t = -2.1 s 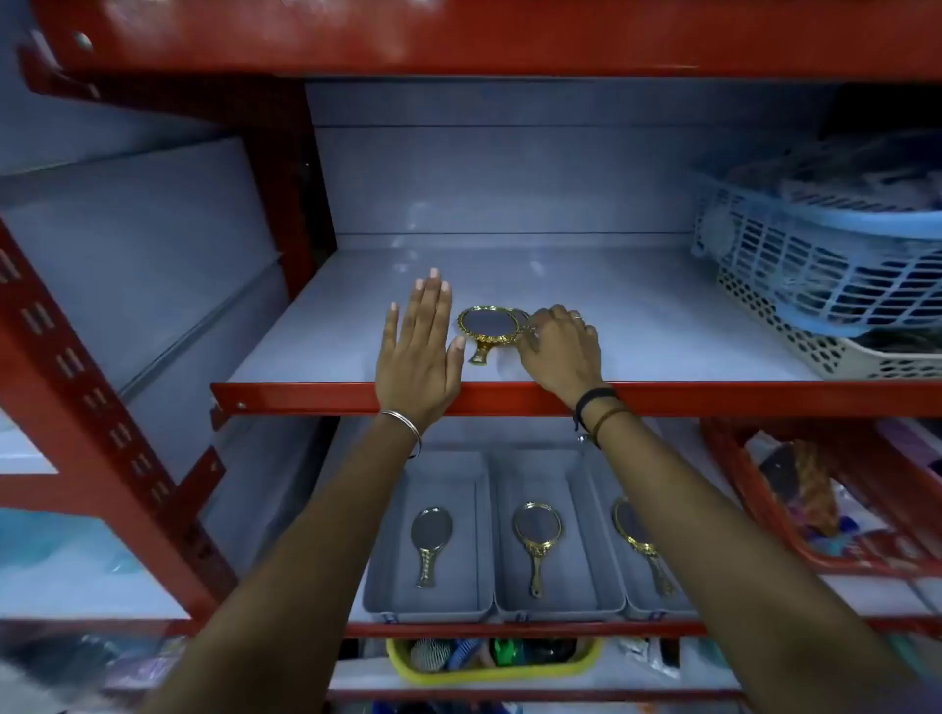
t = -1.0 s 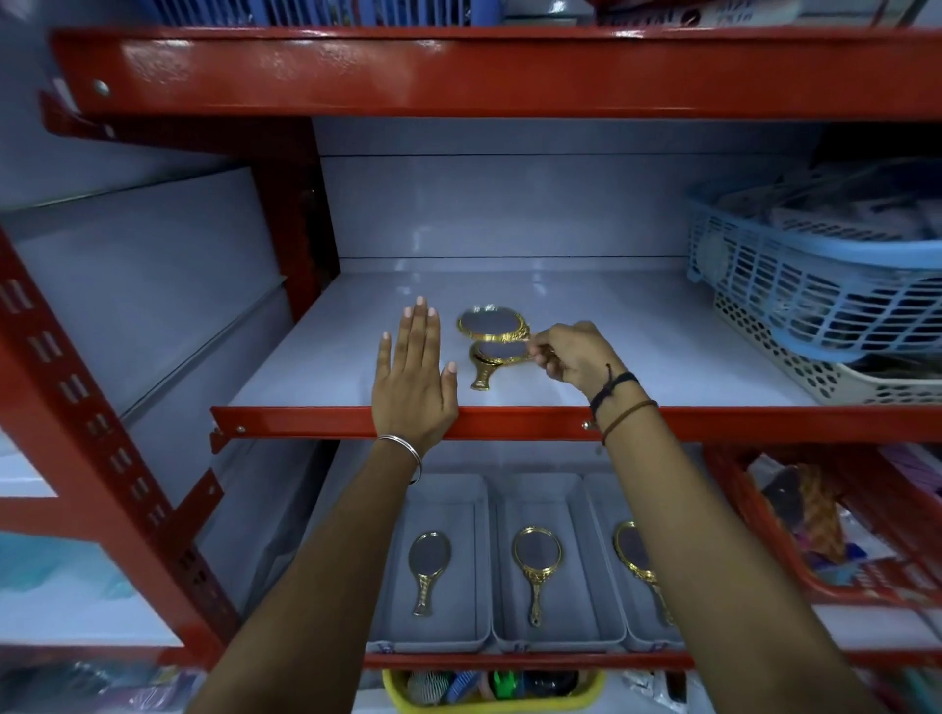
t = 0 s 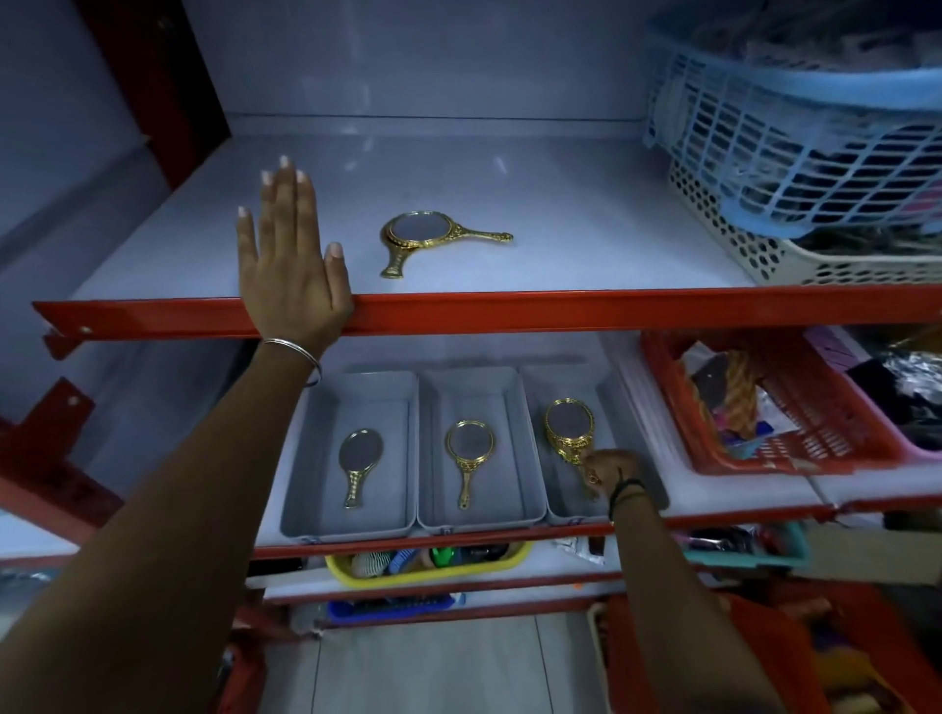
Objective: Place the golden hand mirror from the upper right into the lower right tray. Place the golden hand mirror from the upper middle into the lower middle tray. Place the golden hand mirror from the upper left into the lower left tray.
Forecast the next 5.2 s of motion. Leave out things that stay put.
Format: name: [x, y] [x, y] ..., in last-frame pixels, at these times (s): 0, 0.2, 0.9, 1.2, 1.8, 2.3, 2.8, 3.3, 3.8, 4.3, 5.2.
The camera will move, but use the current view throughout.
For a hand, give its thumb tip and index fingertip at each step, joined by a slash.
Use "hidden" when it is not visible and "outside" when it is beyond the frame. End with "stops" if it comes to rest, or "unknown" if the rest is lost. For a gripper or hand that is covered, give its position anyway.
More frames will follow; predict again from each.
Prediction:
round golden hand mirror: [434, 228] [434, 228] [434, 228] [434, 229] [434, 231] [449, 224] [471, 432] [470, 444] stops
small golden hand mirror: [399, 252] [399, 252] [399, 252] [399, 252] [399, 252] [399, 252] [399, 252] [399, 252] [399, 252] [391, 235] [357, 231]
left hand: [332, 240]/[292, 172] [331, 237]/[289, 172] [326, 244]/[286, 178] [327, 247]/[289, 181] [329, 251]/[295, 182] [328, 253]/[294, 184] [326, 249]/[292, 183] [324, 249]/[287, 182] [322, 246]/[287, 181] [313, 253]/[284, 186] [278, 269]/[252, 204]
right hand: [584, 451]/[588, 469] [586, 464]/[592, 467] [603, 303]/[593, 337] [471, 209]/[478, 212] [438, 237]/[474, 242] [461, 280]/[451, 279] [480, 475]/[482, 473] [465, 478]/[471, 475] [422, 397]/[442, 400] [366, 243]/[402, 243] [355, 281]/[355, 281]

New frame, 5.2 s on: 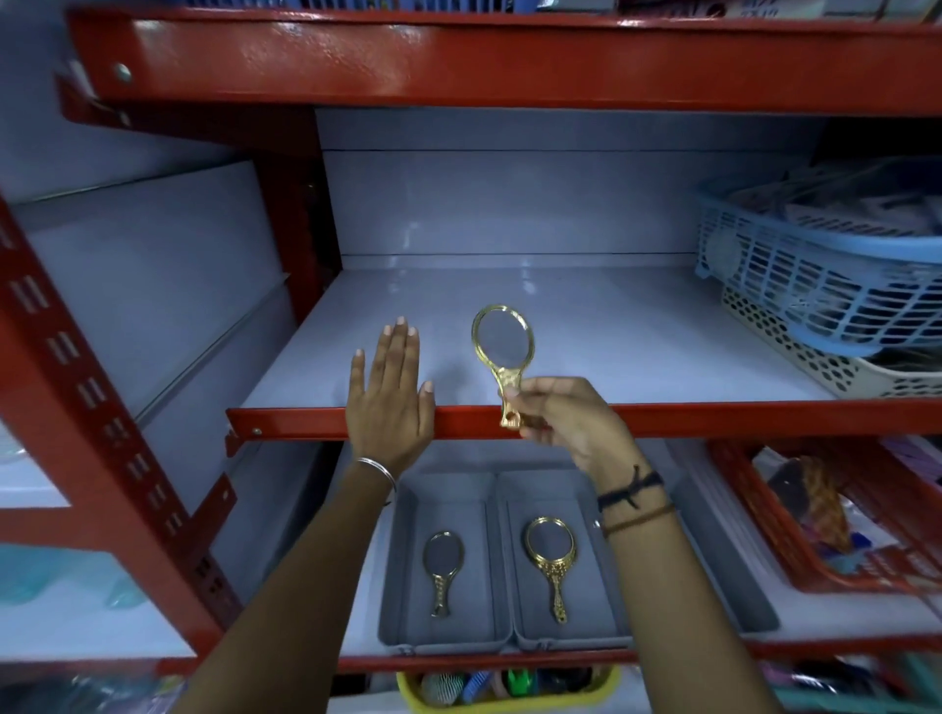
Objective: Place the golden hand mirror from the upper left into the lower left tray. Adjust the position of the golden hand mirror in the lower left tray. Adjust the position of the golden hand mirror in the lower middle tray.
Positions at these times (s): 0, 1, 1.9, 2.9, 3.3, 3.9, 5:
small golden hand mirror: [505, 355] [440, 561] [440, 562] [443, 558] [443, 558] hidden [448, 559]
left hand: [424, 382]/[406, 331] [419, 378]/[404, 329] [422, 547]/[431, 502] [428, 558]/[422, 521] [426, 565]/[418, 523] [451, 491]/[456, 506] [516, 502]/[529, 541]
right hand: [500, 393]/[500, 393] [434, 597]/[436, 593] [476, 573]/[462, 564] [455, 566]/[452, 539] [463, 559]/[460, 540] [529, 529]/[532, 507] [582, 530]/[567, 530]

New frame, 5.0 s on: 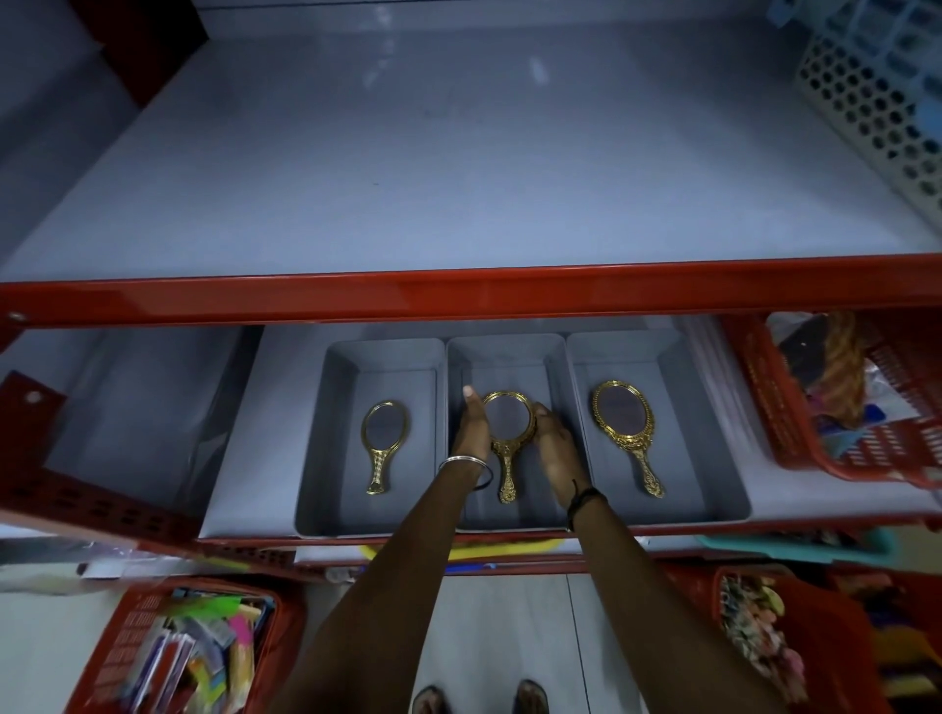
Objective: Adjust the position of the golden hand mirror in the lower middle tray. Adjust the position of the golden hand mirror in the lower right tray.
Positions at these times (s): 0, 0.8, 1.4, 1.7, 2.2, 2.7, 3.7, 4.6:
left hand: [462, 376]/[485, 410] [460, 384]/[478, 405] [465, 385]/[487, 410] [468, 380]/[491, 404] [474, 375]/[490, 404] [481, 390]/[496, 408] [474, 411]/[496, 448] [609, 381]/[637, 401]
right hand: [540, 407]/[525, 404] [532, 410]/[518, 403] [540, 416]/[521, 405] [543, 415]/[528, 403] [541, 414]/[523, 406] [540, 416]/[522, 409] [535, 460]/[518, 470] [674, 411]/[665, 401]

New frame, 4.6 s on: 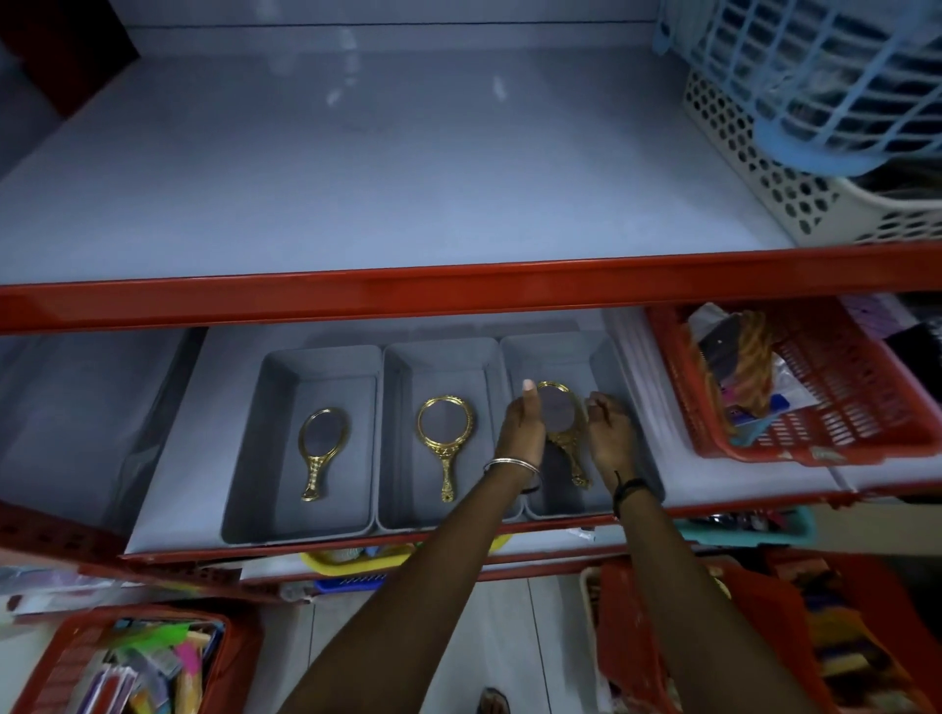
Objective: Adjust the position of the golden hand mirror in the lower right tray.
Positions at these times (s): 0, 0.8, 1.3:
left hand: [527, 379]/[557, 398] [545, 365]/[547, 393] [537, 372]/[542, 394]
right hand: [593, 406]/[588, 398] [588, 409]/[565, 416] [598, 407]/[574, 417]

